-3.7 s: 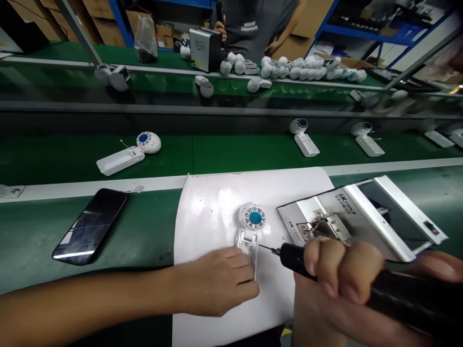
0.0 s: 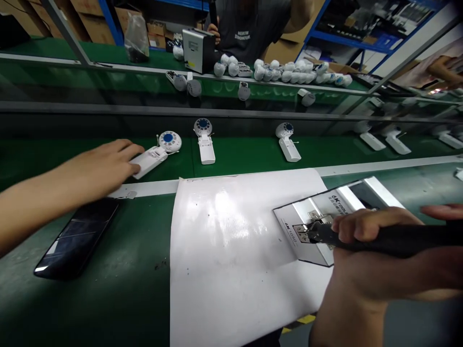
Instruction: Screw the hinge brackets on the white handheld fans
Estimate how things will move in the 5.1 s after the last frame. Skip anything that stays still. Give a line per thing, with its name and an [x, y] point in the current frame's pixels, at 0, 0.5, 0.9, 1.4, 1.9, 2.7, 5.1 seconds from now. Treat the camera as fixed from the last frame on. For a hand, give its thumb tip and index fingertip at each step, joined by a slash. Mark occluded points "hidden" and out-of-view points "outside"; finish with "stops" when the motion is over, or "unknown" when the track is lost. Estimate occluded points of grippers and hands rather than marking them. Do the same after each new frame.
black electric screwdriver: [391, 238] [366, 226] [345, 216] [317, 202] [303, 212] [362, 247] [325, 254]
white handheld fan: [156, 155] [118, 159] [118, 159] [118, 159] [118, 159] [118, 159] hidden
white handheld fan: [205, 141] [203, 144] [246, 234] [244, 234] [242, 237] [247, 234] [195, 163]
white handheld fan: [287, 142] [287, 142] [287, 142] [287, 142] [287, 142] [287, 142] [258, 244]
left hand: [142, 172]/[139, 175] [222, 168]/[218, 168] [252, 289]/[248, 288] [249, 292]/[246, 289] [247, 292]/[245, 289] [253, 294]/[247, 289] [262, 308]/[268, 308]

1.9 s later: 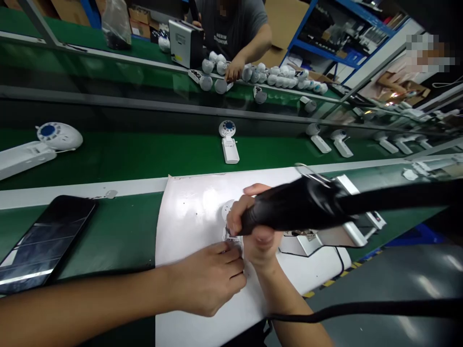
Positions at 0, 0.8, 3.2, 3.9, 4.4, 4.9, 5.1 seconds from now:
black electric screwdriver: [289, 207] [340, 238] [307, 247] [325, 237] [364, 231] [334, 243] [333, 230]
white handheld fan: [230, 234] [234, 231] outside stops
white handheld fan: [229, 142] [229, 142] [242, 241] [238, 243] [242, 241] stops
left hand: [235, 288]/[233, 286] [240, 290]/[234, 285] [249, 303]/[254, 302] [246, 305]/[250, 303] [242, 304]/[245, 304] stops
right hand: [270, 239]/[253, 195] [424, 291]/[335, 207] [345, 272]/[304, 219] [303, 276]/[267, 210] [449, 239]/[391, 203] [370, 265]/[309, 218] [342, 240]/[297, 217]

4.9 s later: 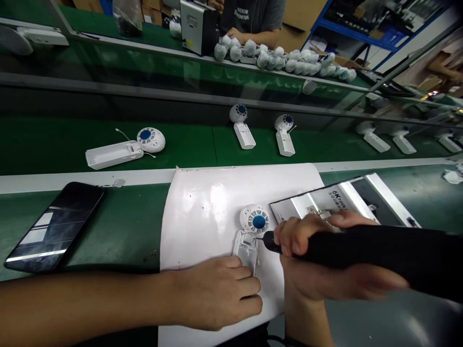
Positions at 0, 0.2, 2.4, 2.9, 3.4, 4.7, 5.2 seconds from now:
black electric screwdriver: [365, 253] [363, 237] outside [384, 287] [355, 209] [330, 224] hidden
white handheld fan: [250, 239] [249, 238] outside stops
white handheld fan: [242, 127] [242, 127] [224, 121] [231, 226] [231, 225] [228, 226] [226, 230]
white handheld fan: [284, 135] [284, 135] [242, 132] [251, 246] stops
left hand: [247, 301]/[248, 301] [247, 301]/[247, 301] [238, 158]/[233, 154] [241, 283]/[232, 280] [238, 281]/[231, 282] [241, 281]/[234, 281] [235, 276]/[234, 280]
right hand: [421, 288]/[333, 220] [377, 251]/[316, 217] unknown

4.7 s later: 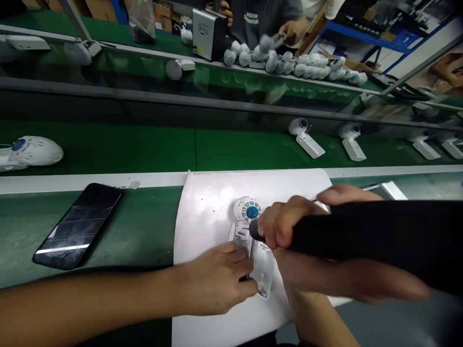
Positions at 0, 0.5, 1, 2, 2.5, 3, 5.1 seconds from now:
black electric screwdriver: [362, 236] hidden hidden [366, 228] [351, 221] [450, 261] [418, 279]

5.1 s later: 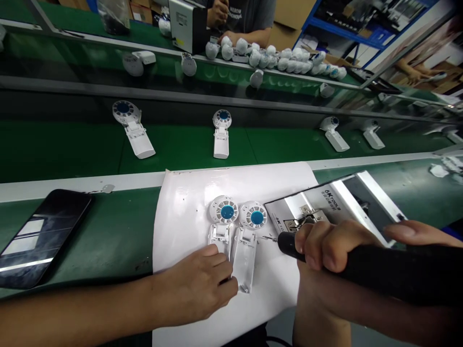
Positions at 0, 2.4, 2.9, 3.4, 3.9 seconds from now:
black electric screwdriver: [376, 265] [350, 284] [302, 245] [304, 237] hidden
white handheld fan: [221, 231] outside stops
white handheld fan: [221, 134] [228, 238] [227, 240] [224, 242] [228, 239]
left hand: [233, 286]/[226, 288] [239, 297]/[226, 287] [240, 306]/[230, 292] [238, 306]/[229, 295] [235, 304]/[224, 299]
right hand: outside/[388, 231] [425, 312]/[367, 248] [339, 288]/[281, 211] [242, 271]/[236, 219] unknown

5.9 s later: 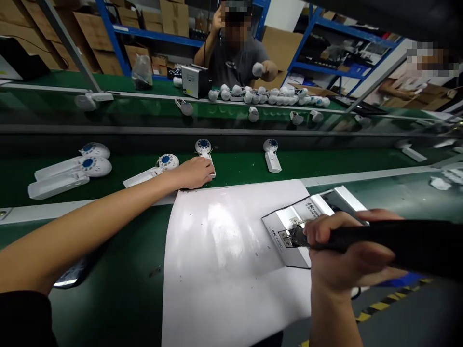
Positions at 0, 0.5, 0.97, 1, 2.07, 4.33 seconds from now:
black electric screwdriver: [383, 241] [319, 236] [265, 231] [262, 230] hidden [342, 257]
white handheld fan: [205, 157] [227, 243] [229, 246] [229, 246] [229, 247] [198, 166]
white handheld fan: [272, 155] [272, 155] [272, 155] [272, 155] [272, 155] [214, 208]
left hand: [212, 176]/[210, 173] [241, 305]/[233, 297] [242, 312]/[234, 304] [241, 312]/[234, 305] [238, 314]/[229, 307] [218, 259]/[218, 262]

